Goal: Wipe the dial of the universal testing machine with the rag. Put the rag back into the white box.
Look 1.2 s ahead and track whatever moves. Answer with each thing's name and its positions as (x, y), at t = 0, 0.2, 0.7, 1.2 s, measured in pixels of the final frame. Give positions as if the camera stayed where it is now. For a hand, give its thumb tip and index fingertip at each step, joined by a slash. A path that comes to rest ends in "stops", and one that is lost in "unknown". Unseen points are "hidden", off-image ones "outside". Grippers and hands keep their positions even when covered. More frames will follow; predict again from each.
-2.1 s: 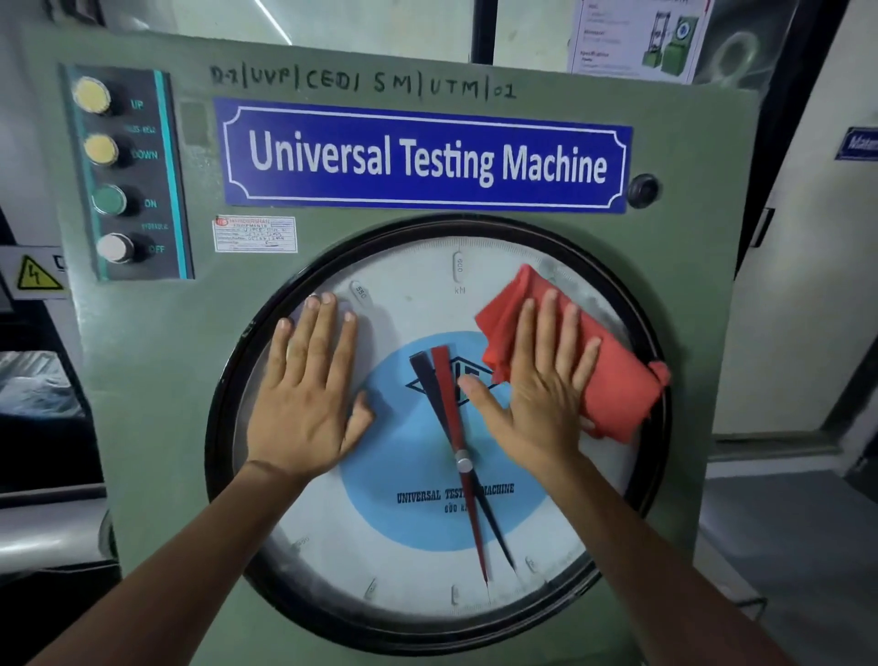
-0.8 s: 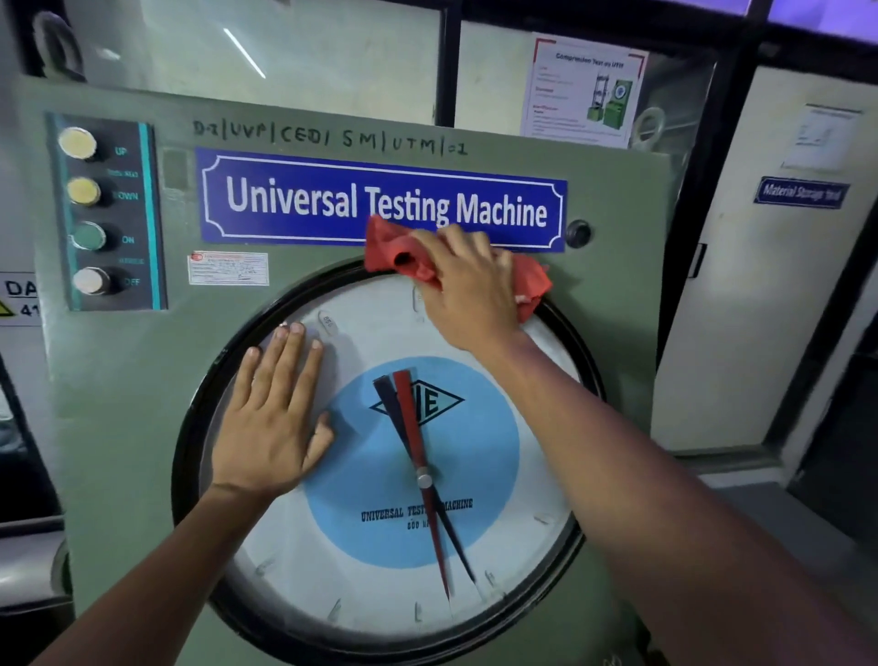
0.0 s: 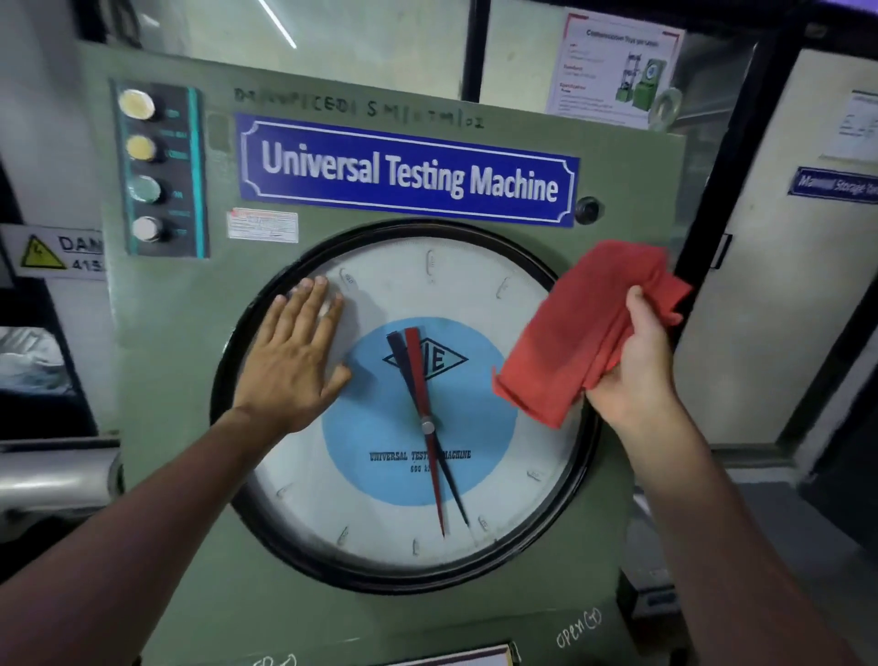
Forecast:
red rag: (587, 330) (398, 386) outside outside
left hand: (349, 362)/(331, 295) (273, 414)/(270, 335) unknown
right hand: (630, 289)/(594, 286) (448, 308)/(403, 312) outside outside

